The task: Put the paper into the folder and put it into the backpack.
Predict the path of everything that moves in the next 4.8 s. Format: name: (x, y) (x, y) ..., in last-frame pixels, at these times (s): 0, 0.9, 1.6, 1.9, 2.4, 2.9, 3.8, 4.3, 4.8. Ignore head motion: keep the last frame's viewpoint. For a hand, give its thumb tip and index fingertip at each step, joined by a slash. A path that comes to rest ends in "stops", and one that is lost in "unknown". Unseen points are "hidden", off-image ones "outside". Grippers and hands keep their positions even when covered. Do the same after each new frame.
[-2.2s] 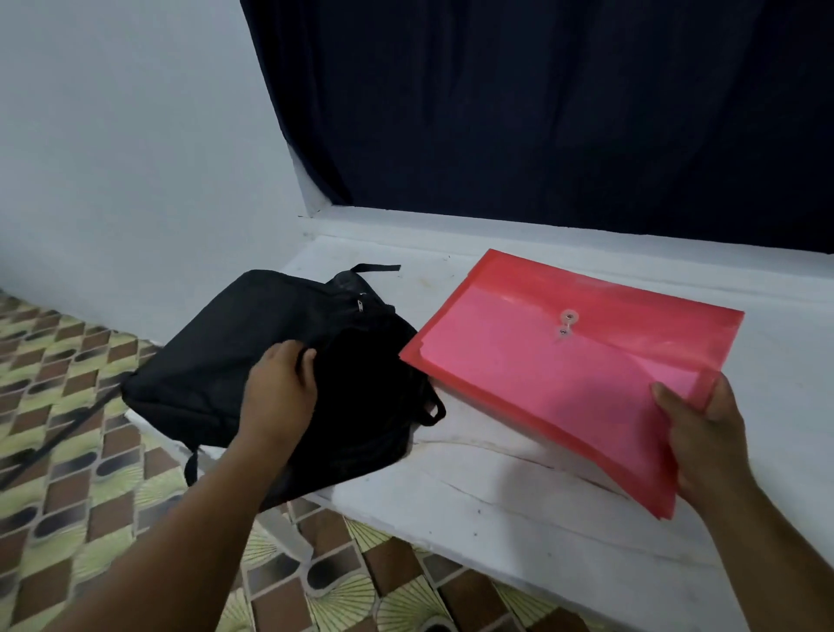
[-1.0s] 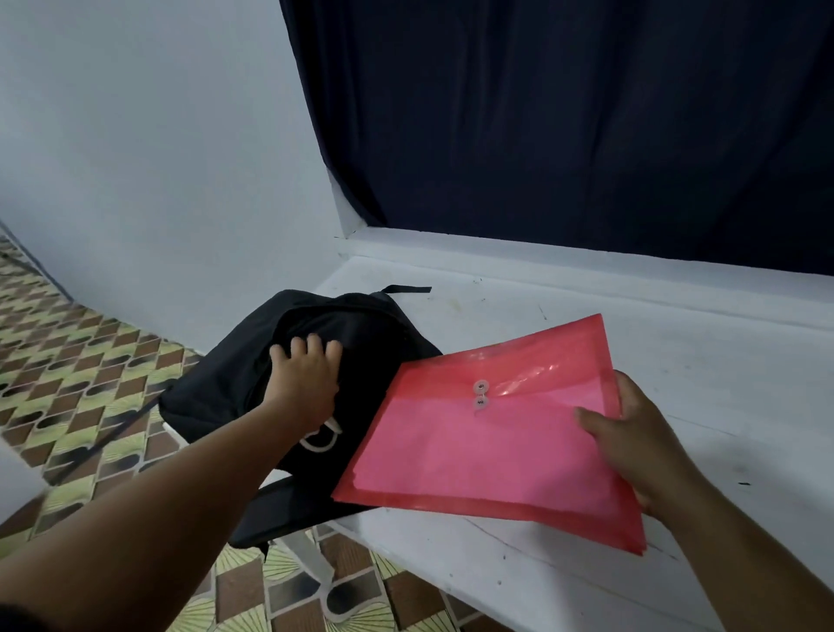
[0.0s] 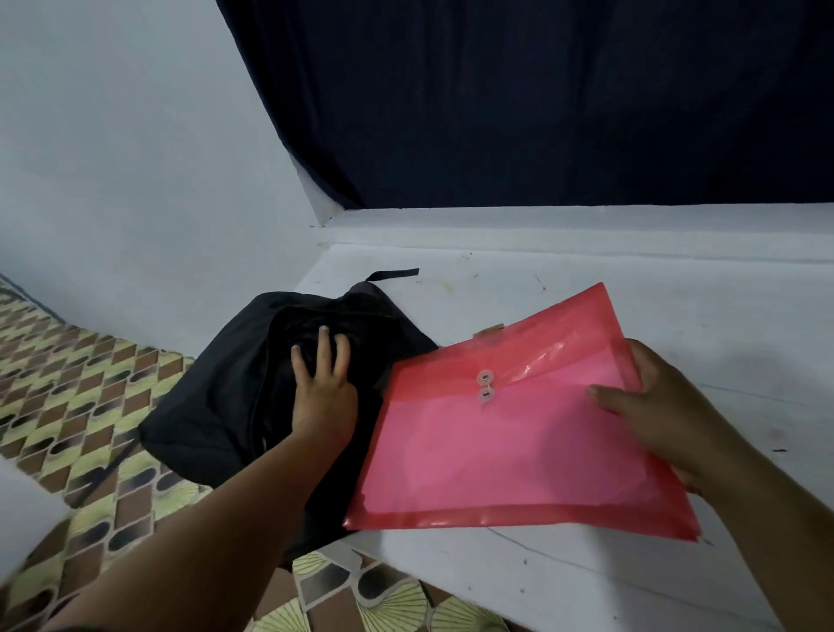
red plastic envelope folder: (508, 437) (472, 406) (315, 399) (315, 406) (334, 434) (334, 434) hidden hidden hidden
black backpack: (280, 397) (275, 397) (273, 406) (274, 410) (282, 428) (290, 423) (303, 411) (306, 417) (291, 416)
purple and yellow snack packet: hidden hidden (504, 356) (504, 356) (504, 356) (504, 356) (500, 336) (417, 333) (373, 357)
left hand: (347, 393)/(341, 384) (321, 392)/(318, 380) (303, 373)/(301, 371) (305, 380)/(303, 378) (330, 378)/(305, 304) (369, 371)/(345, 326) (452, 389)/(432, 376) (353, 380)/(350, 362) (313, 347)/(312, 344)
right hand: (590, 386)/(583, 352) (549, 356)/(536, 335) (379, 382)/(392, 341) (344, 402)/(373, 364) (424, 431)/(415, 392) (456, 431)/(444, 393) (503, 345)/(502, 343) (424, 340)/(423, 314) (349, 381)/(369, 348)

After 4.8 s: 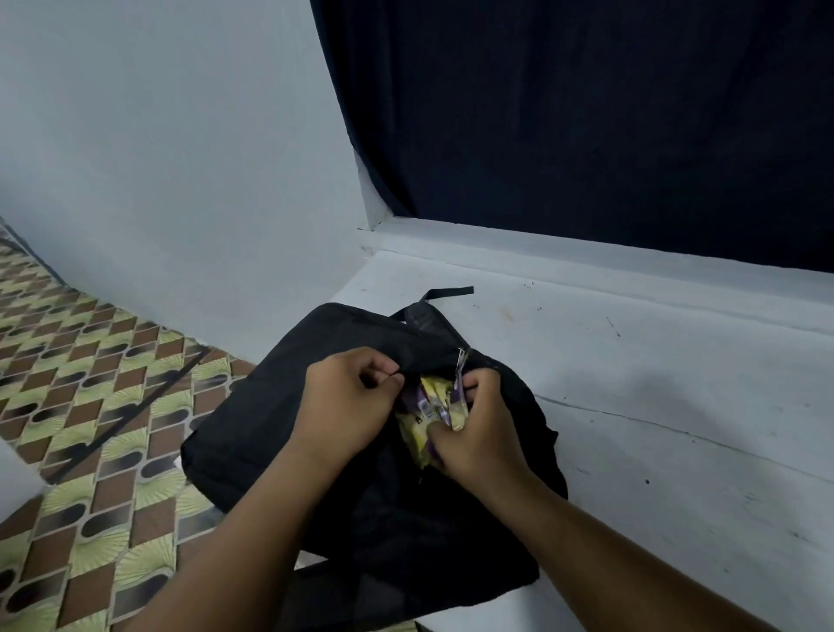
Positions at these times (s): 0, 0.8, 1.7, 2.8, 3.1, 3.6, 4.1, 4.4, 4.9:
black backpack: (367, 456) (367, 454) (372, 457) (386, 453) (381, 457) (367, 445) (364, 449) (381, 453) (380, 443)
left hand: (397, 377)/(398, 375) (401, 374)/(399, 367) (426, 441)/(414, 380) (429, 424)/(419, 362) (442, 435)/(439, 371) (446, 409)/(437, 361) (442, 341)/(435, 353) (461, 333)/(474, 343) (465, 320)/(468, 322)
right hand: (429, 420)/(457, 386) (404, 434)/(406, 418) (465, 408)/(459, 381) (476, 394)/(466, 373) (467, 376)/(459, 339) (473, 368)/(456, 358) (491, 364)/(471, 363) (499, 334)/(480, 338) (495, 362)/(483, 371)

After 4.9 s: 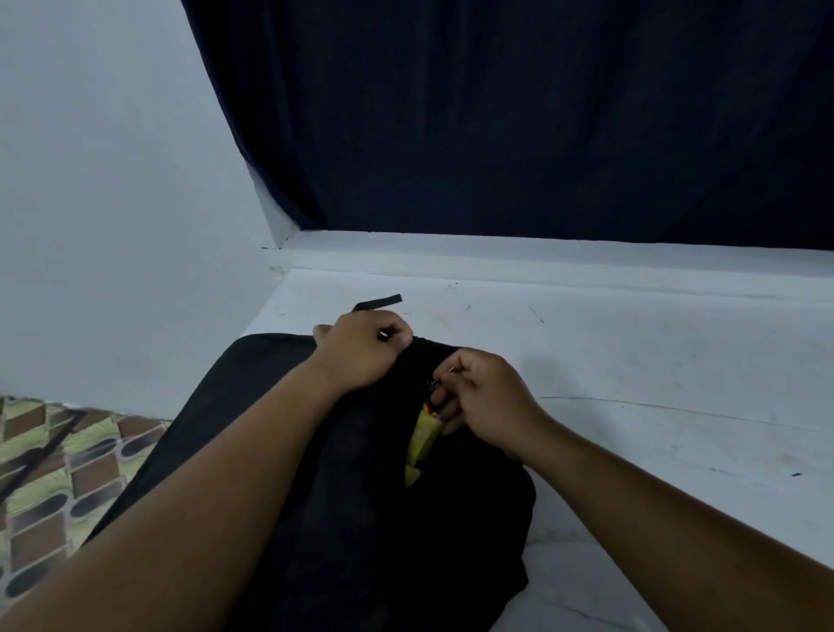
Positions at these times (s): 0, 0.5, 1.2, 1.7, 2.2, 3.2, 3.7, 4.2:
black backpack: (339, 489) (326, 492) (327, 496) (323, 497) (303, 503) (309, 507) (325, 479) (340, 442)
left hand: (408, 334)/(411, 335) (405, 402)/(415, 354) (415, 372)/(427, 372) (435, 446)/(447, 371) (415, 468)/(433, 409) (384, 375)/(397, 362) (357, 343)/(358, 365) (392, 350)/(377, 372)
right hand: (446, 373)/(437, 385) (445, 376)/(433, 379) (454, 381)/(438, 386) (450, 418)/(438, 424) (449, 426)/(437, 432) (444, 490)/(429, 482) (431, 355)/(415, 348) (413, 360)/(393, 361)

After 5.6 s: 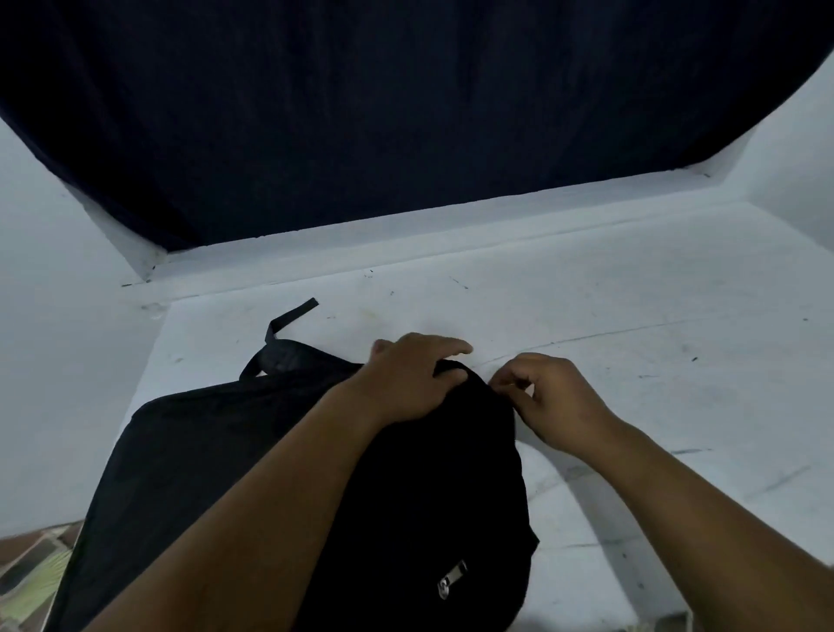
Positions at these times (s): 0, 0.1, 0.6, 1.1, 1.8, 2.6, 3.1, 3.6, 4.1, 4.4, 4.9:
black backpack: (300, 515) (296, 517) (305, 527) (327, 550) (358, 554) (357, 541) (355, 537) (344, 544) (287, 545) (276, 550) (278, 560)
left hand: (460, 366)/(471, 353) (475, 384)/(484, 384) (497, 417)/(509, 401) (489, 409)/(500, 396) (539, 495)/(533, 497) (472, 611)/outside outside (270, 479)/(227, 422) (214, 449)/(193, 397) (209, 503)/(197, 480) (161, 456)/(205, 477)
right hand: (501, 388)/(490, 394) (505, 396)/(499, 404) (535, 444)/(529, 450) (532, 464)/(532, 469) (529, 448)/(535, 489) (503, 440)/(524, 461) (497, 417)/(519, 437) (432, 609)/(396, 482) (418, 499)/(391, 434) (421, 442)/(431, 416) (358, 468)/(395, 465)

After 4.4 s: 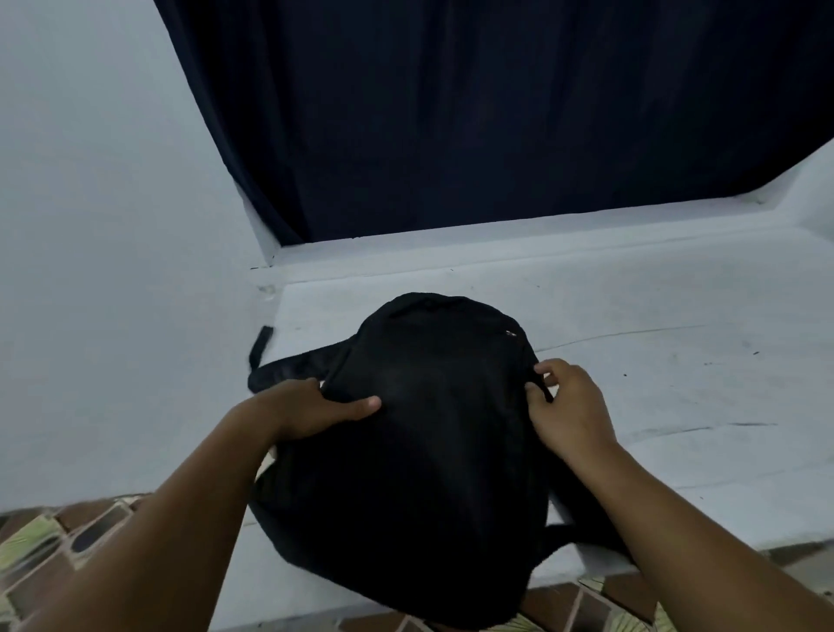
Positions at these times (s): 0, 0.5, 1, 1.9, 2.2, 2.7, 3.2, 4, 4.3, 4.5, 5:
black backpack: (414, 456) (418, 462) (460, 445) (719, 184) (693, 125) (659, 164) (651, 160) (634, 165) (635, 166) (630, 167) (631, 173)
left hand: (382, 401)/(344, 404) (346, 366)/(350, 402) (411, 370)/(391, 357) (659, 184)/(634, 159) (634, 164)/(619, 130) (640, 179)/(582, 176) (619, 179)/(593, 183) (604, 179)/(583, 201) (611, 173)/(578, 208) (606, 173)/(579, 211) (588, 188)/(566, 212)
right hand: (529, 384)/(534, 367) (490, 390)/(503, 405) (526, 379)/(545, 373) (790, 163)/(796, 142) (755, 137)/(773, 108) (707, 180)/(714, 162) (709, 170)/(698, 170) (686, 178)/(681, 173) (691, 174)/(678, 172) (690, 174)/(678, 174) (682, 186)/(679, 181)

